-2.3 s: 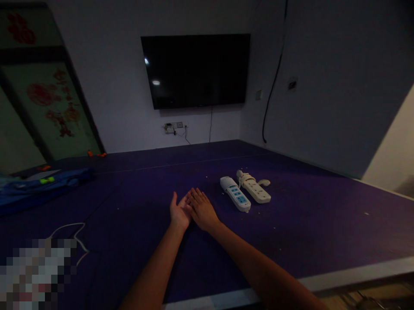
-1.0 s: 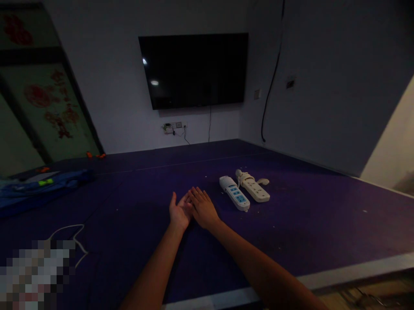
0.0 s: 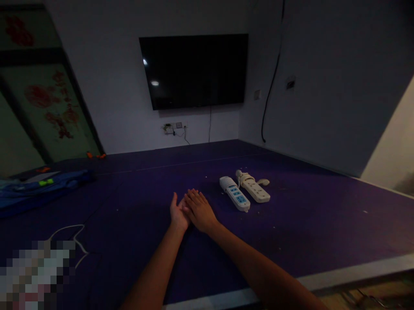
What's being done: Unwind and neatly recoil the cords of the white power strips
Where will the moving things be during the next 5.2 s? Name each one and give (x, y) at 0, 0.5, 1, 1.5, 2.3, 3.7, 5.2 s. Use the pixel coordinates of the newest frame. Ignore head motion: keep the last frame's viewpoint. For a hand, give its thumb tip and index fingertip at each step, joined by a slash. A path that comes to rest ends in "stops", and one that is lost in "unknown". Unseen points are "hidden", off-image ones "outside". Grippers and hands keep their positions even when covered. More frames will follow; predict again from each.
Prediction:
left hand: (178, 194)/(191, 192) (178, 193)/(193, 190) (178, 192)/(193, 190) (178, 193)/(191, 192) (178, 193)/(192, 191) (184, 192)/(183, 193) (176, 189)/(175, 206)
right hand: (185, 208)/(184, 196) (192, 202)/(192, 190) (191, 202)/(192, 190) (188, 205)/(188, 192) (190, 203)/(190, 191) (203, 193)/(203, 196) (201, 192)/(208, 201)

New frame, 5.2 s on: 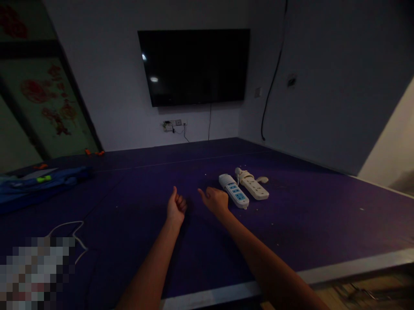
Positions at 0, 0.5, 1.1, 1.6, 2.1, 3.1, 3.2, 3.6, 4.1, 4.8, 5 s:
white power strip with blue sockets and cord: (234, 190) (234, 190) (234, 190) (232, 188) (232, 188) (231, 184) (229, 182) (191, 189) (187, 190) (180, 193) (178, 190)
left hand: (175, 186)/(174, 203) (176, 189)/(173, 204) (182, 201)/(178, 193) (180, 200)/(175, 202) (180, 201)/(176, 202) (182, 203)/(178, 201) (183, 201)/(180, 199) (194, 192)/(194, 188) (190, 190)/(190, 189) (180, 188)/(177, 187) (182, 188)/(175, 184)
right hand: (200, 190)/(207, 198) (206, 186)/(209, 196) (220, 181)/(227, 175) (222, 189)/(235, 179) (228, 190)/(235, 179) (228, 189)/(233, 175) (225, 187)/(230, 173) (195, 199)/(196, 179) (190, 199)/(195, 180) (201, 189)/(208, 178) (187, 207)/(186, 188)

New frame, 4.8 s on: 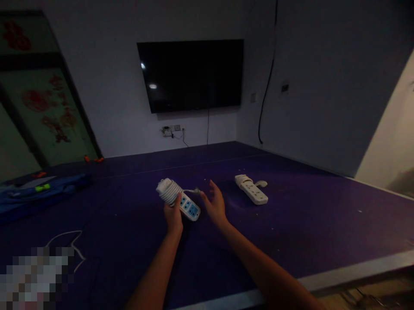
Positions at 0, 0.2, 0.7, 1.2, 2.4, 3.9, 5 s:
white power strip with blue sockets and cord: (179, 200) (177, 196) (187, 190) (190, 191) (201, 185) (189, 188) (195, 186)
left hand: (179, 194)/(176, 193) (181, 195)/(174, 191) (188, 197)/(178, 189) (171, 194)/(163, 193) (197, 204)/(193, 199) (195, 205)/(193, 203) (188, 202)/(181, 193)
right hand: (201, 195)/(207, 184) (187, 213)/(185, 194) (198, 203)/(196, 184) (205, 200)/(194, 189) (209, 195)/(208, 182) (200, 199)/(199, 187) (202, 197)/(204, 184)

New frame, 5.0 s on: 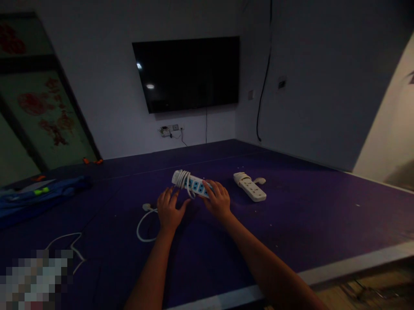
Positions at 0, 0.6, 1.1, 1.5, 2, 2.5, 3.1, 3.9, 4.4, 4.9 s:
white power strip with blue sockets and cord: (193, 184) (191, 185) (182, 195) (192, 180) (193, 183) (191, 185) (191, 184) (190, 187) (189, 187) (190, 182)
left hand: (188, 200)/(180, 192) (180, 198)/(179, 198) unknown
right hand: (202, 195)/(203, 182) (201, 196)/(198, 184) (197, 201)/(192, 194) (202, 193)/(203, 180) (203, 194)/(201, 182) (202, 195)/(201, 184) (202, 195)/(202, 183) (202, 197)/(198, 186) (204, 193)/(203, 181) (201, 194)/(203, 179)

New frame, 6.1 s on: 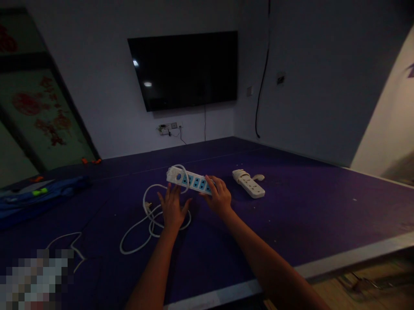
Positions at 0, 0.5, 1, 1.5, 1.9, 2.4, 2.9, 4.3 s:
white power strip with blue sockets and cord: (191, 181) (197, 182) (201, 183) (209, 188) (208, 190) (206, 188) (207, 192) (207, 193)
left hand: (188, 198)/(180, 187) (164, 194)/(166, 198) (155, 194)/(157, 196) (175, 195)/(172, 190) (181, 198)/(185, 189) (186, 199)/(186, 189) (182, 192)/(186, 204) (191, 209)/(190, 198)
right hand: (202, 192)/(205, 177) (208, 189)/(204, 179) (206, 190)/(213, 181) (212, 193)/(220, 190) (209, 199)/(213, 189) (204, 189)/(203, 190) (221, 180)/(216, 183) (228, 179)/(221, 181)

